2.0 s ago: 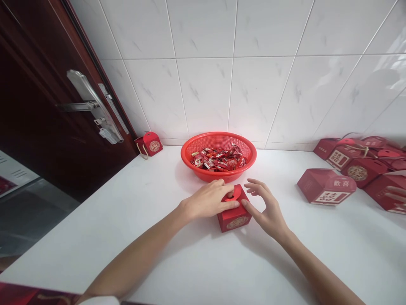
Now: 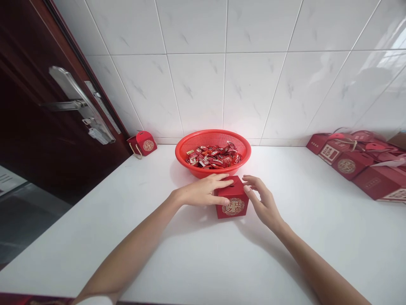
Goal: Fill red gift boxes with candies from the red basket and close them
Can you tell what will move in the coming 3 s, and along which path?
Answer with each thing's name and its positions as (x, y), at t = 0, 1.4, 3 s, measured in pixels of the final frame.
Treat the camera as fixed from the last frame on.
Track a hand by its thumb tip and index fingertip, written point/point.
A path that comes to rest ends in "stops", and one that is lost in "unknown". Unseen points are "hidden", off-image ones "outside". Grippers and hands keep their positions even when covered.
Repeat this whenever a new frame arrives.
left hand: (230, 203)/(235, 180) (232, 219)/(239, 196) (230, 208)/(219, 203)
right hand: (246, 185)/(242, 180) (240, 195)/(235, 182) (223, 215)/(224, 191)

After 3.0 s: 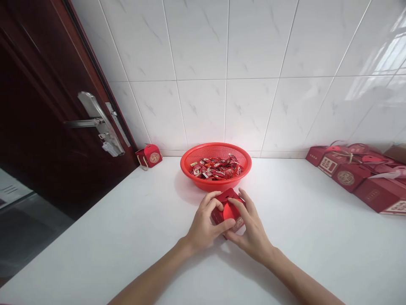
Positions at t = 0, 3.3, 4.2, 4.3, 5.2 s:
red gift box with rope handle: hidden outside (227, 209) (232, 213) (236, 218)
left hand: (234, 218)/(223, 214) outside (217, 211)/(225, 212) (221, 214)/(230, 215) (236, 241)/(236, 248)
right hand: (226, 226)/(227, 202) (268, 208)/(266, 197) (257, 201)/(255, 193) (251, 199)/(247, 190) (245, 218)/(235, 187)

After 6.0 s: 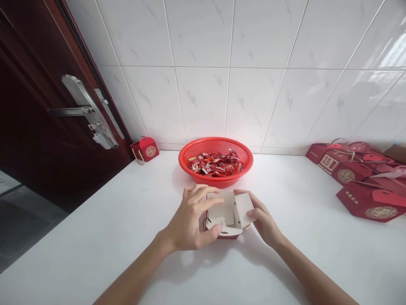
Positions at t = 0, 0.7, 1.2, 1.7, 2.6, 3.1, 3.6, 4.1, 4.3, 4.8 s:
red gift box with rope handle: (227, 215) (221, 225) (221, 217) stops
flat dark red candy packet: hidden hidden hidden hidden hidden (218, 153) (254, 177) (253, 182) (255, 186) (255, 193)
left hand: (218, 224)/(225, 206) (220, 261)/(218, 190) (220, 237)/(217, 192) (208, 181)/(211, 177) (220, 156)/(211, 159) (230, 152)/(219, 158) (256, 174)/(250, 179) (254, 180)/(253, 181) (248, 182)/(253, 182) (249, 177)/(252, 166)
right hand: (247, 213)/(234, 194) (244, 222)/(232, 198) (247, 206)/(233, 191) (246, 198)/(234, 194) (237, 200)/(230, 198) (241, 194)/(234, 195) (256, 184)/(247, 189) (261, 185)/(246, 188) (259, 184)/(248, 187) (251, 189)/(253, 190)

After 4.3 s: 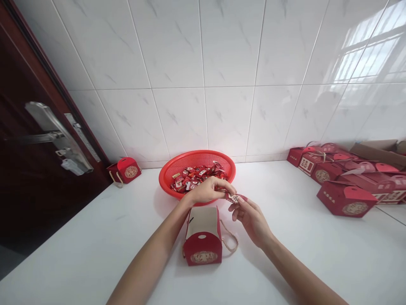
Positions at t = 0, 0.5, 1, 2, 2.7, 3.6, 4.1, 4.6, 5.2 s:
flat dark red candy packet: (237, 199) (238, 206) (232, 208) (238, 217) stops
small red candy with round label: hidden (231, 184) (235, 193) (237, 206) (236, 208) stops
red and gold snack packet: hidden hidden hidden hidden hidden hidden (188, 188) (192, 178) (195, 180)
left hand: (229, 196)/(235, 195) (230, 190)/(233, 178) (233, 198)/(239, 191) (205, 186)/(208, 186) (195, 186)/(195, 184) (196, 198)/(199, 194) (194, 182)/(190, 181) (196, 169)/(189, 174) (199, 171)/(193, 175)
right hand: (240, 197)/(231, 201) (233, 203)/(237, 203) (239, 196)/(233, 199) (232, 204)/(232, 204) (230, 207)/(232, 208) (231, 209)/(230, 207) (230, 210)/(229, 208) (230, 209)/(229, 207) (236, 201)/(230, 203)

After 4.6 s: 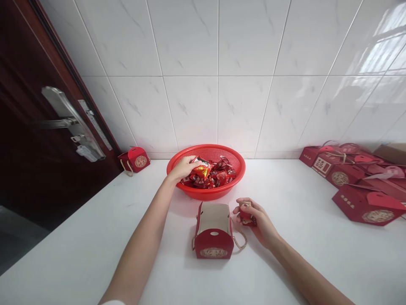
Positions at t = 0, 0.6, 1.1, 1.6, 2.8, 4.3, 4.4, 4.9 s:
flat dark red candy packet: (247, 218) (248, 217) (250, 218) (254, 211) hidden hidden hidden hidden
small red candy with round label: (246, 208) (248, 208) (250, 210) (256, 206) hidden hidden hidden hidden
red and gold snack packet: (202, 171) (204, 173) (203, 173) (221, 169) (226, 190) (213, 225) (212, 226) (215, 212)
left hand: (206, 163)/(198, 166) (209, 165)/(202, 168) (207, 164)/(199, 168) (224, 159)/(220, 164) (207, 185)/(203, 193) (192, 219)/(202, 212) (193, 219)/(204, 210) (196, 218)/(198, 206)
right hand: (240, 206)/(239, 203) (247, 198)/(240, 199) (246, 200)/(240, 200) (251, 191)/(243, 193) (229, 188)/(231, 180) (225, 214)/(218, 221) (215, 211)/(214, 216) (202, 206)/(211, 200)

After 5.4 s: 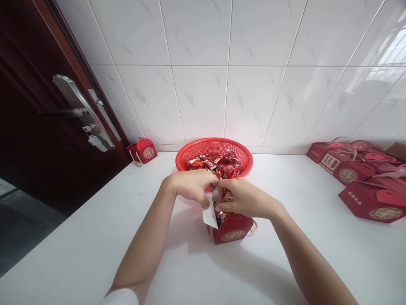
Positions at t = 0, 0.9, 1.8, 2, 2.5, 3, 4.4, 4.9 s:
red gift box with rope handle: (230, 223) (227, 217) (227, 219) (227, 218) (228, 222) (226, 215) (225, 222) (225, 222)
small red candy with round label: hidden (250, 204) (226, 215) (227, 214) (225, 219) stops
red and gold snack packet: (225, 208) (226, 213) (219, 223) stops
left hand: (207, 207)/(216, 197) (207, 208)/(220, 201) (207, 211)/(216, 204) (206, 210)/(213, 203) (206, 215)/(221, 209) (207, 204)/(228, 200) unknown
right hand: (222, 207)/(222, 203) (241, 213)/(233, 201) (232, 207)/(224, 219) (236, 205)/(226, 215) (243, 228)/(226, 221) (248, 208)/(241, 202) (233, 223)/(246, 213) (236, 232)/(227, 219)

